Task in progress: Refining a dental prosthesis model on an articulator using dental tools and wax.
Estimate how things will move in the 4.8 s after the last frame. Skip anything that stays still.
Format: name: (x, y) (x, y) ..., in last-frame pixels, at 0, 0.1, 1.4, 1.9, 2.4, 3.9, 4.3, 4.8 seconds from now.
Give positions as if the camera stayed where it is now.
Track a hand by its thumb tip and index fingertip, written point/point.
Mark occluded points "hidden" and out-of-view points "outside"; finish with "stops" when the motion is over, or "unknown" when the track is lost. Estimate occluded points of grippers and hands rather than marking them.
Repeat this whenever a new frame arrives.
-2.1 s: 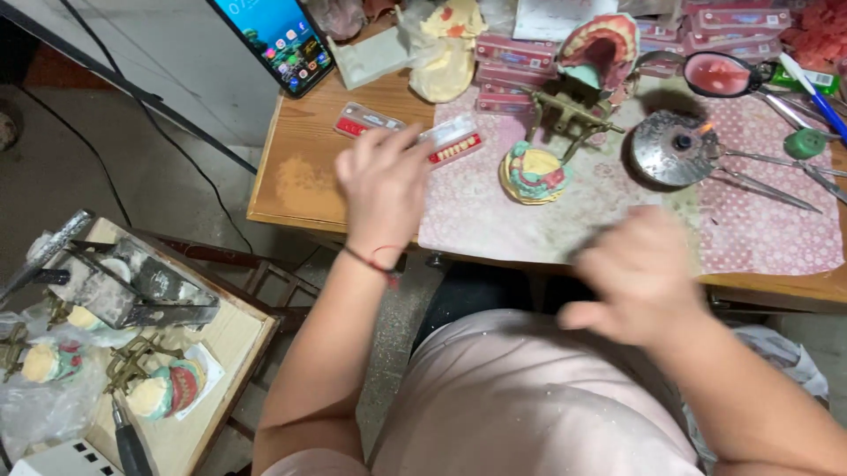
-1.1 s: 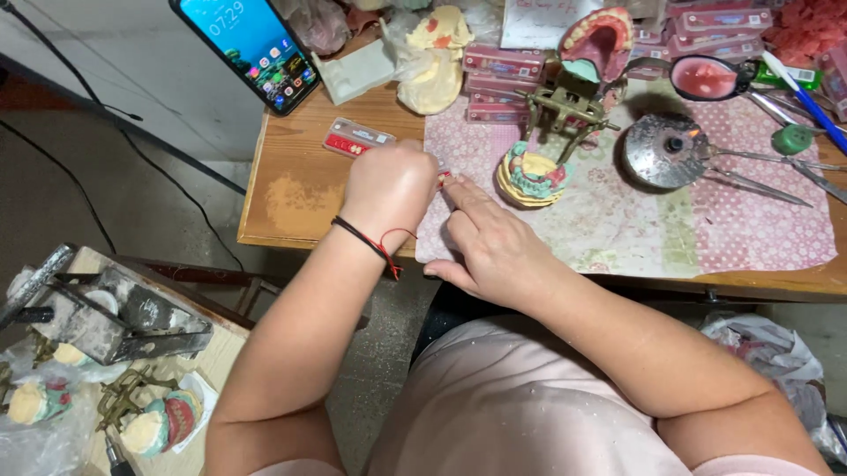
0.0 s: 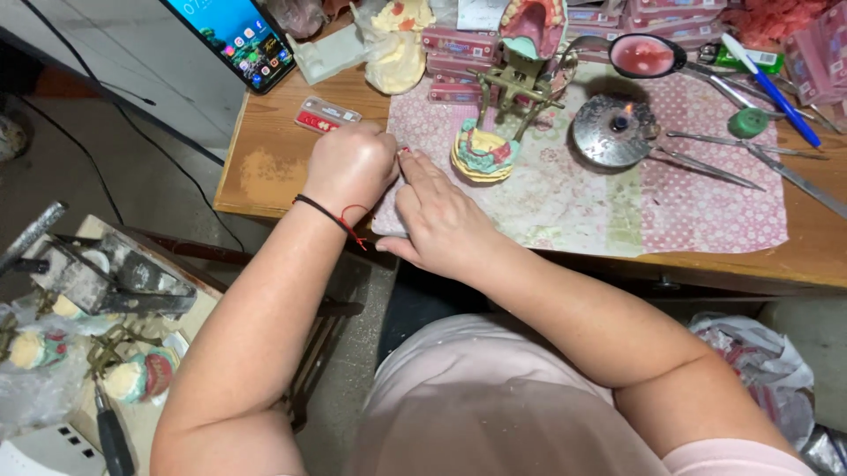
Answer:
clear case with red strip holding a long row of denture teeth: (402, 152) (403, 151) (202, 297) stops
small artificial tooth: hidden hidden hidden (194, 475) hidden (181, 440) (156, 464) (163, 461)
dark dental grinder handpiece with purple bur: (111, 434) (111, 434) (111, 434) (110, 471) (210, 395) (228, 383) (222, 415) (231, 408)
left hand: (391, 157)/(378, 160) (389, 153)/(378, 159) outside outside (187, 458)/(182, 452) (170, 446)/(159, 450) (161, 461)/(152, 462) (165, 457)/(156, 454)
right hand: (378, 249)/(409, 199) (376, 246)/(406, 196) (203, 440)/(218, 419) outside/(203, 475) (151, 418)/(157, 432) (192, 424)/(201, 426) (171, 467)/(203, 440) (176, 464)/(222, 421)

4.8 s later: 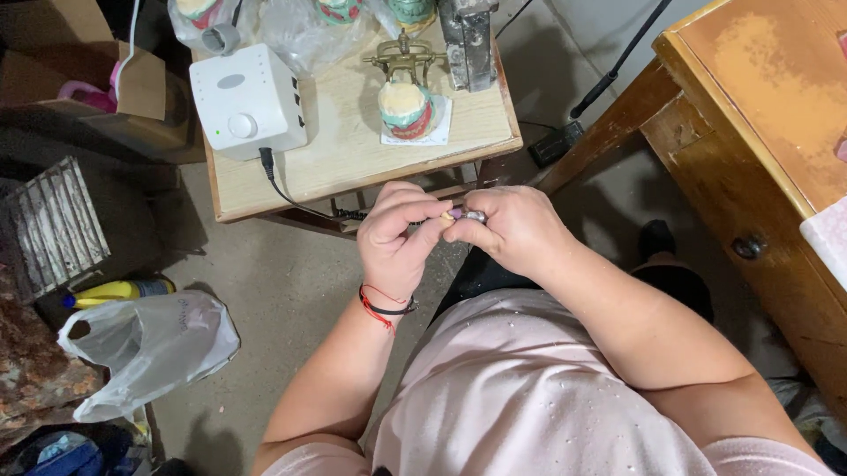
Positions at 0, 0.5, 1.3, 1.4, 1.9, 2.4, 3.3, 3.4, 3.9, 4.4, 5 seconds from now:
right hand: (439, 225)/(476, 224) (448, 219)/(475, 221) (451, 217)/(478, 219) (452, 217)/(479, 219) (451, 218)/(481, 217) (453, 219)/(483, 215) (455, 213)/(482, 224) (456, 212)/(483, 224) (456, 213)/(481, 222) stops

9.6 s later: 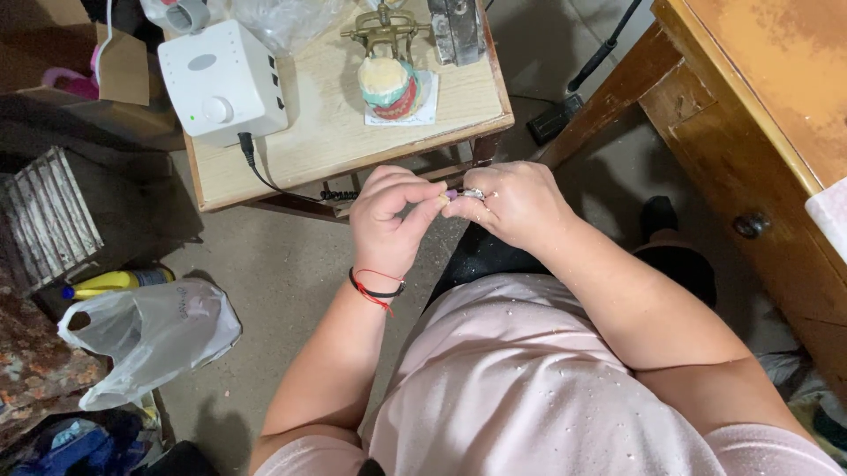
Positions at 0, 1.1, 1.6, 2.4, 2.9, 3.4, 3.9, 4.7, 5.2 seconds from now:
dark dental grinder handpiece with purple bur: (475, 194) (472, 195) (469, 194) (471, 201) (472, 201) (471, 203) (490, 190) (487, 174) (500, 155)
left hand: (443, 194)/(439, 188) (444, 197)/(441, 190) (443, 198)/(440, 191) (445, 195)/(441, 190) (446, 195)/(442, 190) (443, 194)/(437, 188) (446, 200)/(449, 189) (311, 132)/(311, 133) (286, 152)/(301, 130)
right hand: (447, 202)/(475, 198) (445, 207)/(477, 197) (442, 206)/(474, 201) (445, 201)/(471, 205) (444, 203)/(467, 209) (446, 201)/(466, 208) (450, 200)/(456, 208) (465, 186)/(489, 183) (461, 174)/(474, 158)

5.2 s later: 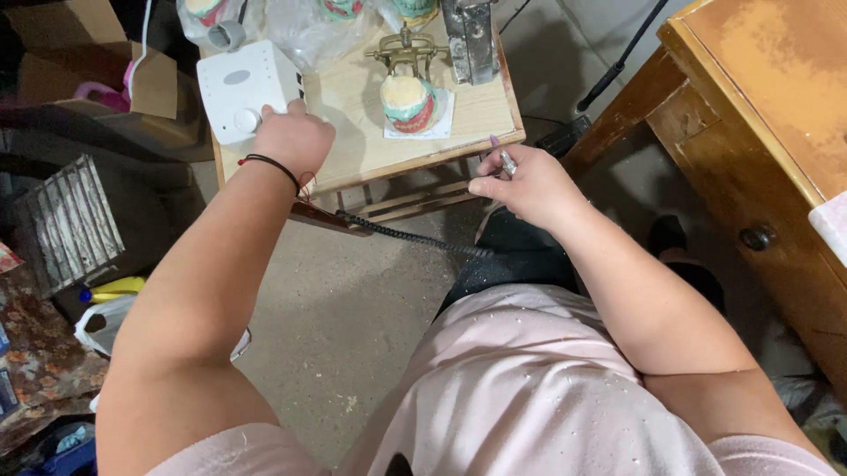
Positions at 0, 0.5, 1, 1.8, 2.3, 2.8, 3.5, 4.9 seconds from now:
dark dental grinder handpiece with purple bur: (508, 167) (438, 185) (329, 127) (518, 197) (518, 197) hidden hidden hidden
left hand: (305, 163)/(319, 143) (442, 239)/(439, 229) (343, 156)/(336, 154) outside outside outside outside outside
right hand: (471, 186)/(484, 172) (426, 128)/(427, 108) (535, 188)/(491, 147) outside outside outside outside outside

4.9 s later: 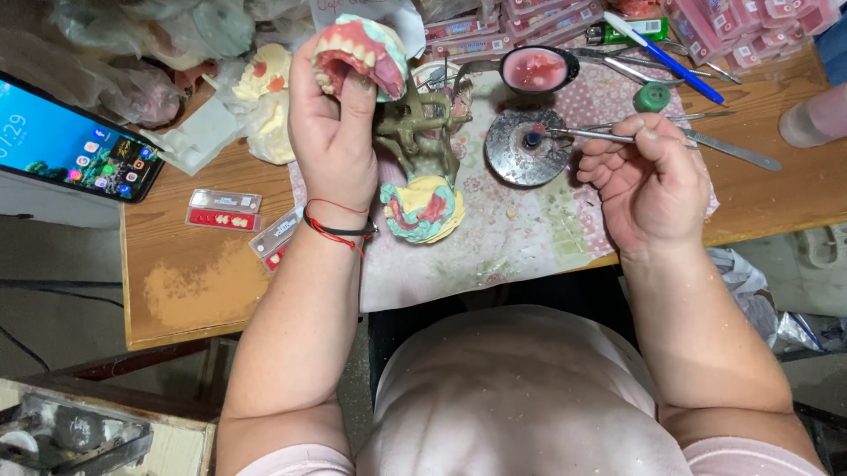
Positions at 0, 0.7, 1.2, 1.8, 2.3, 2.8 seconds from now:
brass articulator with upper and lower denture models: (413, 128) (399, 134) (387, 126) (403, 143) (434, 154) (430, 157)
metal wax spatula: (619, 138) (522, 223) (491, 260) (611, 188) (669, 105) (620, 100)
left hand: (358, 73)/(339, 33) (358, 73)/(341, 33) (342, 67)/(328, 33) (380, 84)/(366, 41) (424, 104)/(412, 68) (426, 109)/(419, 73)
right hand: (639, 136)/(624, 130) (535, 226)/(522, 221) (511, 279)/(489, 271) (598, 220)/(608, 178) (688, 137)/(666, 88) (622, 102)/(607, 90)

